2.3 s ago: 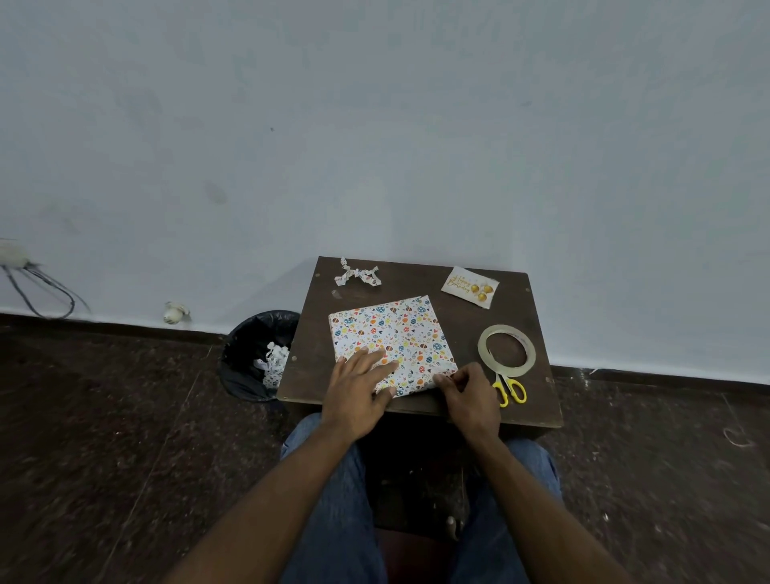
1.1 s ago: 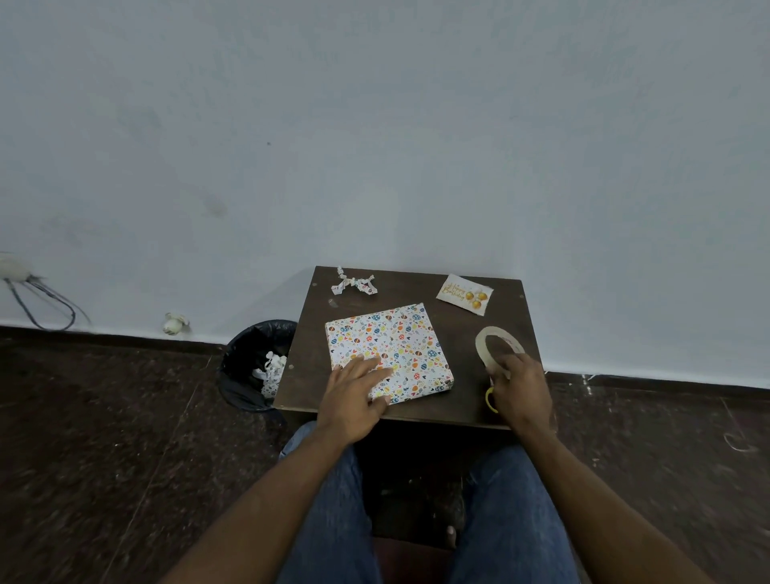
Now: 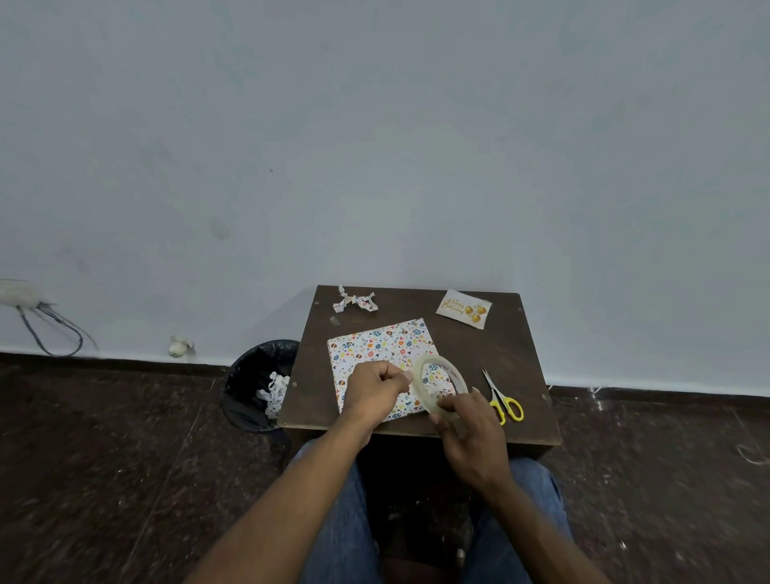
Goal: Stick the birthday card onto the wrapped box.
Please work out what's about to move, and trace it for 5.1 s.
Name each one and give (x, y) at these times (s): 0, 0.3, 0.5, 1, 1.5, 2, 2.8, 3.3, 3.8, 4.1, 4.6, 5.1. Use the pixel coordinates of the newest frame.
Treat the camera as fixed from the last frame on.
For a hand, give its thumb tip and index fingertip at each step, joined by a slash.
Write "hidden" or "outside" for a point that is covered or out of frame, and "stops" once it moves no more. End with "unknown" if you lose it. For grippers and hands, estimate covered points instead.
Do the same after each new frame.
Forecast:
roll of clear tape: (439, 384) (435, 390) (432, 395) (430, 402) (429, 407) (428, 408) (432, 410) (432, 408) (438, 390) (440, 397) (436, 408) (430, 410)
left hand: (410, 374)/(409, 387) (412, 371)/(413, 378) (419, 370)/(418, 375) (429, 380)/(422, 362) (425, 381)/(426, 380) (419, 378)/(420, 383) (426, 371)/(419, 357) (430, 381)/(429, 379) (437, 388)/(436, 357) (433, 385)/(440, 355) (430, 385)/(437, 359) (422, 390)/(432, 364)
right hand: (435, 414)/(439, 411) (436, 410)/(437, 415) (433, 405)/(434, 392) (425, 417)/(422, 371) (424, 420)/(431, 363) (426, 424)/(424, 375) (427, 420)/(422, 376) (423, 416)/(426, 368) (427, 400)/(440, 359) (427, 402)/(439, 361) (433, 403)/(440, 368) (496, 410)/(516, 414)

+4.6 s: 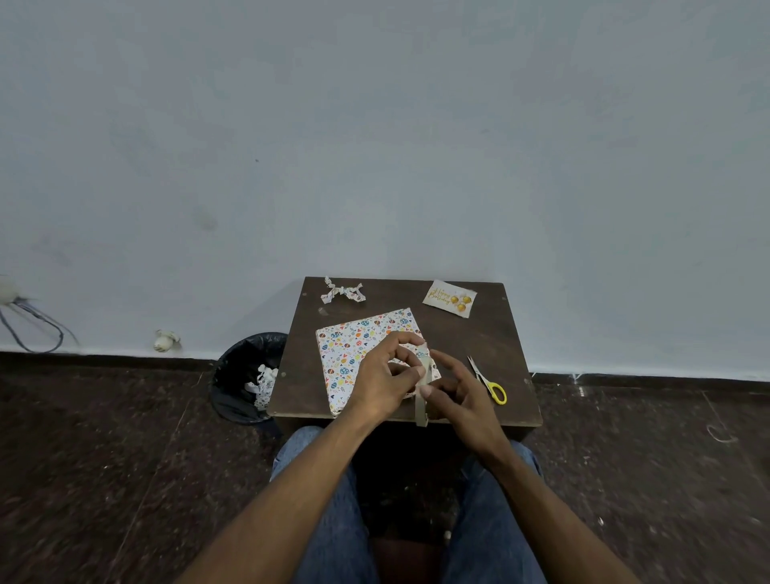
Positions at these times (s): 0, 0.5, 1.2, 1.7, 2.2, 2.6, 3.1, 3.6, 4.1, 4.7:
roll of clear tape: (422, 391) (417, 394) (409, 397) (410, 402) (411, 405) (412, 404) (413, 404) (424, 385) (421, 371) (472, 361)
yellow-handled scissors: (488, 384) (483, 383) (461, 393) (448, 396) (447, 391) (457, 406) (481, 392) stops
left hand: (417, 371)/(424, 345) (409, 376)/(418, 350) (402, 379)/(416, 351) (407, 381)/(416, 356) (407, 382)/(416, 357) (406, 384)/(416, 351) (411, 376)/(411, 347) (409, 377)/(392, 335) (402, 384)/(386, 339) (386, 392)/(396, 356)
right hand: (420, 387)/(426, 355) (480, 395)/(499, 398) (461, 400)/(466, 405) (448, 406)/(462, 405) (452, 400)/(469, 401) (454, 411)/(464, 416) (484, 403)/(502, 414) (429, 393)/(437, 397) (420, 396)/(430, 395) (465, 376)/(466, 373)

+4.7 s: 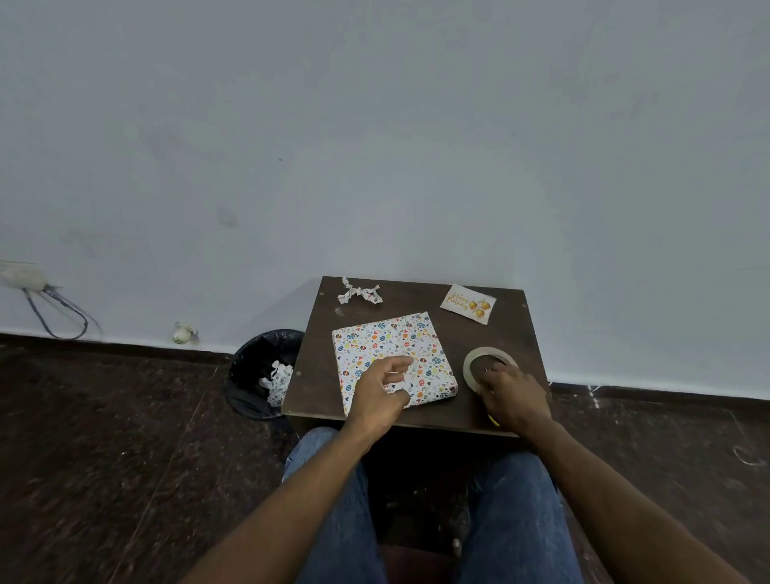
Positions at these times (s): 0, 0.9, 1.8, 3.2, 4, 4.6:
left hand: (401, 398)/(413, 362) (390, 398)/(398, 366) (393, 393)/(388, 399) (391, 395)/(390, 392) (390, 397)/(390, 394) (392, 389)/(393, 387)
right hand: (481, 385)/(483, 382) (428, 388)/(432, 399) (413, 393)/(417, 405) (407, 389)/(426, 417) (423, 404)/(425, 406) (476, 384)/(478, 380)

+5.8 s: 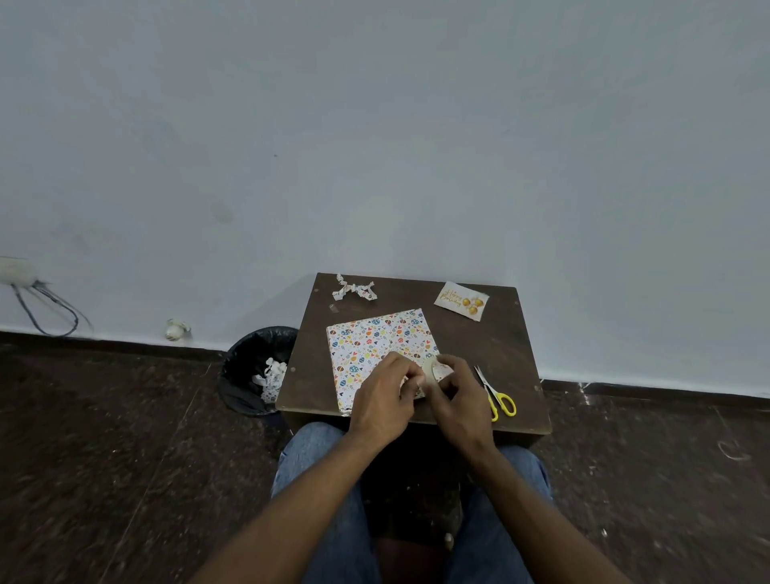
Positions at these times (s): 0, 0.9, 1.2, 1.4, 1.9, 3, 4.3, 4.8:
roll of clear tape: (436, 376) (433, 383) (441, 380) (433, 378) (429, 393) (416, 400) (420, 409) (416, 404)
yellow-handled scissors: (496, 396) (496, 396) (496, 396) (496, 396) (496, 396) (469, 377) (454, 387) (486, 389)
left hand: (420, 374)/(417, 378) (426, 366)/(431, 366) (433, 374)/(436, 372) (428, 367)/(430, 351) (427, 367)/(426, 339) (413, 367)/(419, 348) (419, 376)/(426, 354) (411, 372)/(413, 340)
right hand: (425, 382)/(432, 363) (425, 379)/(424, 368) (426, 374)/(430, 363) (425, 382)/(431, 360) (440, 391)/(444, 368) (475, 389)/(468, 392) (457, 400)/(469, 400) (485, 397)/(505, 410)

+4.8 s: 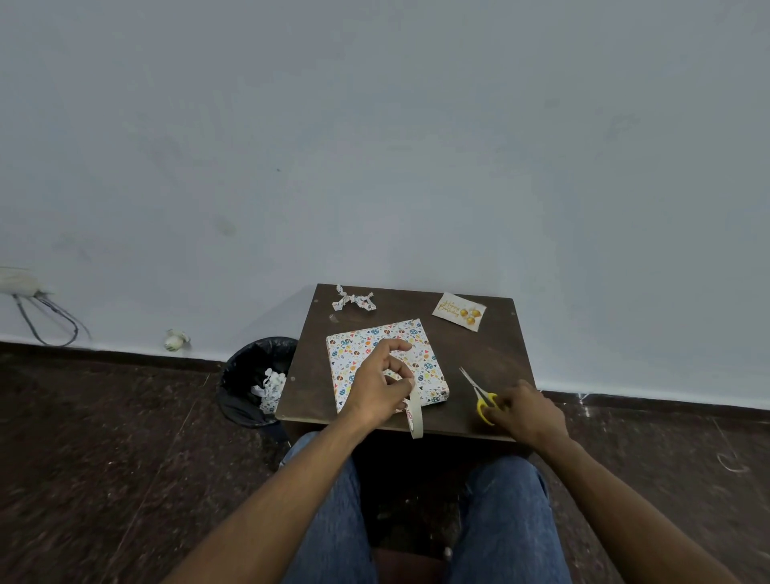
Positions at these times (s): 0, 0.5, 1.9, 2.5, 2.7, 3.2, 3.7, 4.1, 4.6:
roll of clear tape: (414, 412) (425, 408) (464, 370) (485, 370) stops
left hand: (409, 381)/(411, 349) (417, 377)/(412, 346) (392, 388)/(390, 359) (390, 396)/(399, 372) (393, 395)/(404, 373) (380, 402)/(386, 371) (365, 400)/(363, 385) (367, 406)/(365, 403) (362, 405)/(361, 400)
right hand: (482, 406)/(502, 419) (486, 408)/(488, 415) (461, 389)/(462, 387) (457, 375)/(459, 373) (409, 375)/(406, 374) (394, 387)/(398, 402) (389, 399)/(393, 413) (388, 400)/(389, 414) (376, 407)/(381, 413)

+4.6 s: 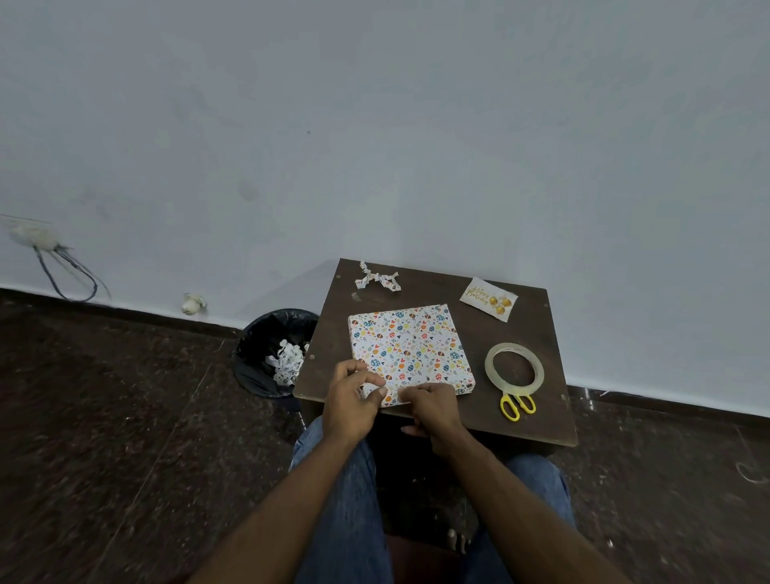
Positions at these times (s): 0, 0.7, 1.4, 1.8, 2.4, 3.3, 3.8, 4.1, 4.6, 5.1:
roll of clear tape: (514, 368) (514, 368) (514, 368) (514, 365) (450, 358) (453, 374) (452, 378) (445, 377) (450, 377) (435, 371)
left hand: (384, 391)/(384, 386) (383, 390)/(383, 388) (383, 391)/(384, 389) (385, 388)/(387, 386) (430, 354)/(431, 363) (432, 359)/(430, 368) (443, 360)/(440, 353) (439, 356)/(433, 337) (445, 362)/(450, 364) (431, 366)/(440, 342)
right hand: (398, 394)/(403, 401) (398, 385)/(406, 407) (489, 382)/(491, 376) (508, 385)/(508, 380) (440, 387)/(444, 380) (440, 385)/(442, 392) (441, 385)/(440, 365) (436, 381)/(437, 361) (440, 375)/(444, 360) (493, 384)/(488, 382)

